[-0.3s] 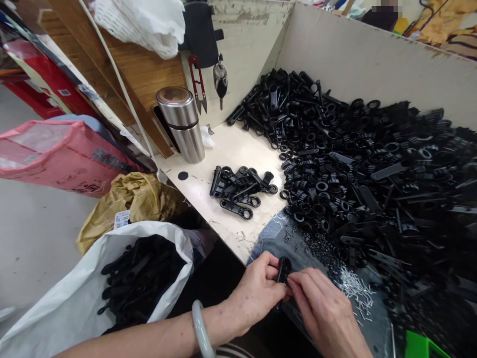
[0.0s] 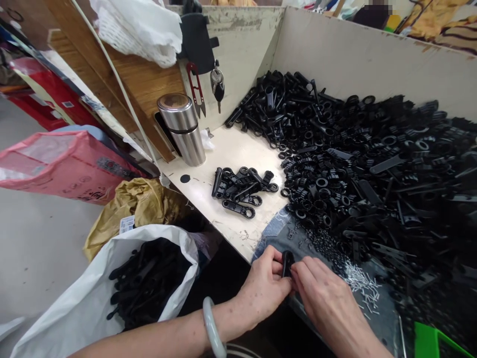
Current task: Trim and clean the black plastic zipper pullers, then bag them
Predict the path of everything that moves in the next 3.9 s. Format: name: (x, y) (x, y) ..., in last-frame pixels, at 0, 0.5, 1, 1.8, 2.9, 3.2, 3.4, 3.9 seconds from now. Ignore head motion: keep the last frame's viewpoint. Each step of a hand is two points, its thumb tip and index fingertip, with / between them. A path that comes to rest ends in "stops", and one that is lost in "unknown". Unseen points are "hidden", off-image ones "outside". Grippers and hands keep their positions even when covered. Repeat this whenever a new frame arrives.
black plastic puller body with ring end: (286, 266) (289, 263) (287, 268) (287, 258) (293, 257) (296, 260) (297, 259) (300, 265)
flat black plastic puller cover: hidden hidden hidden (360, 237) (298, 267) (301, 270) stops
left hand: (296, 285)/(289, 267) (300, 290)/(288, 267) (306, 293)/(294, 270) (316, 257)/(299, 250) (312, 257)/(304, 247) (311, 256)/(303, 247) (314, 257)/(305, 247) (324, 264)/(318, 255)
right hand: (305, 272)/(298, 285) (301, 272)/(292, 280) (305, 293)/(291, 292) (369, 243)/(370, 237) (309, 299)/(310, 289) (311, 296)/(313, 287) (314, 296)/(311, 286) (312, 303)/(313, 282)

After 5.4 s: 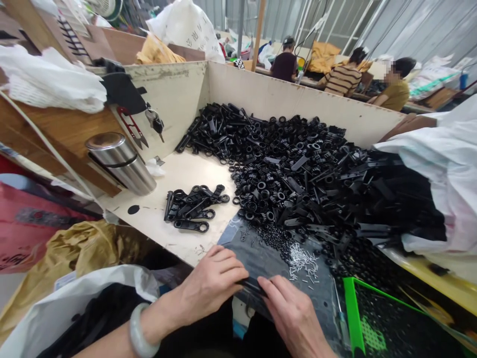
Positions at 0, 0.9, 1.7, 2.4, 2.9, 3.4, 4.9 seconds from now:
left hand: (241, 285)/(255, 283) (251, 240)/(249, 245) (248, 240)/(251, 249) (254, 241)/(250, 257) (253, 245)/(248, 262) (256, 252)/(253, 261) (224, 193)/(227, 187)
right hand: (267, 293)/(256, 282) (283, 248)/(279, 251) (281, 247)/(278, 251) (260, 251)/(254, 253) (260, 258)/(252, 255) (260, 259)/(253, 258) (263, 254)/(261, 253)

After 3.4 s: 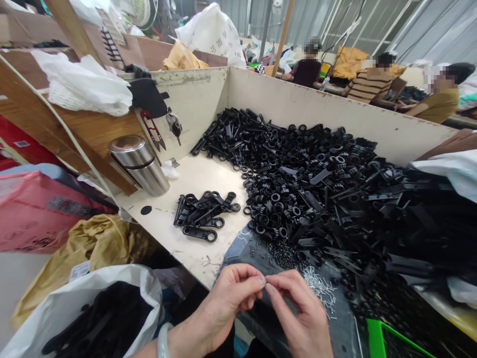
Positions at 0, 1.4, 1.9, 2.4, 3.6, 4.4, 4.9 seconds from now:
black plastic puller body with ring end: (219, 206) (225, 201) (224, 203) (206, 237) (251, 290) (251, 286) (251, 291)
left hand: (268, 277)/(264, 286) (237, 203)/(240, 196) (222, 204)/(230, 196) (202, 241)/(209, 233) (261, 304)/(257, 263) (257, 295)/(261, 269) (250, 299)/(260, 283)
right hand: (273, 285)/(265, 283) (276, 279)/(273, 278) unknown

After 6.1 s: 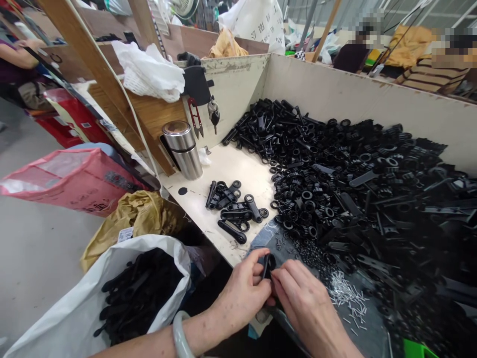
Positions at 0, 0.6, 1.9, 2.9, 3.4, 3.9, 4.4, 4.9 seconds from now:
black plastic puller body with ring end: (266, 270) (260, 260) (261, 268) (274, 265) (280, 267) (282, 271) (280, 272) (279, 289)
flat black plastic puller cover: hidden hidden (366, 279) (288, 275) (282, 273) (283, 275) (281, 280) (279, 294)
left hand: (269, 285)/(272, 253) (265, 275)/(267, 243) (274, 262)/(271, 249) (295, 272)/(280, 244) (288, 272)/(289, 255) (295, 269)/(293, 259) (290, 263)/(291, 257) (290, 285)/(297, 273)
right hand: (278, 276)/(273, 287) (275, 269)/(269, 273) (360, 275)/(354, 264) (298, 294)/(293, 277) unknown

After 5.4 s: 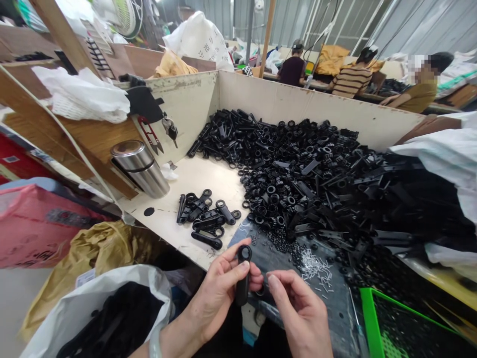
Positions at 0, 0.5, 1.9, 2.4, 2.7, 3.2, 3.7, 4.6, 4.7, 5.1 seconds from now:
black plastic puller body with ring end: (243, 274) (255, 275) (262, 288) (262, 285) (261, 283) (261, 280) (264, 286) (261, 294) (262, 292) (261, 297)
flat black plastic puller cover: (242, 279) (255, 279) (261, 292) (261, 288) (260, 286) (259, 282) (262, 288) (260, 296) (261, 294) (260, 299)
left hand: (252, 260)/(250, 239) (263, 275)/(265, 261) (264, 285)/(269, 262) unknown
right hand: (270, 278)/(266, 284) (255, 287)/(252, 287) (267, 284)/(265, 282) unknown

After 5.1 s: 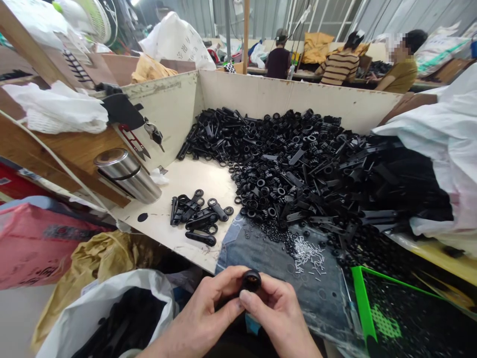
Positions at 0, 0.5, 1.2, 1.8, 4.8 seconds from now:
black plastic puller body with ring end: (250, 284) (235, 265) (267, 268) (266, 271) hidden
flat black plastic puller cover: (249, 286) (236, 269) (269, 268) (268, 271) hidden
left hand: (246, 298)/(252, 271) (238, 256)/(238, 244) (201, 242)/(210, 235) (245, 233)/(245, 236) unknown
right hand: (243, 292)/(236, 294) (260, 280)/(256, 259) (282, 272)/(280, 268) (271, 259)/(271, 264) unknown

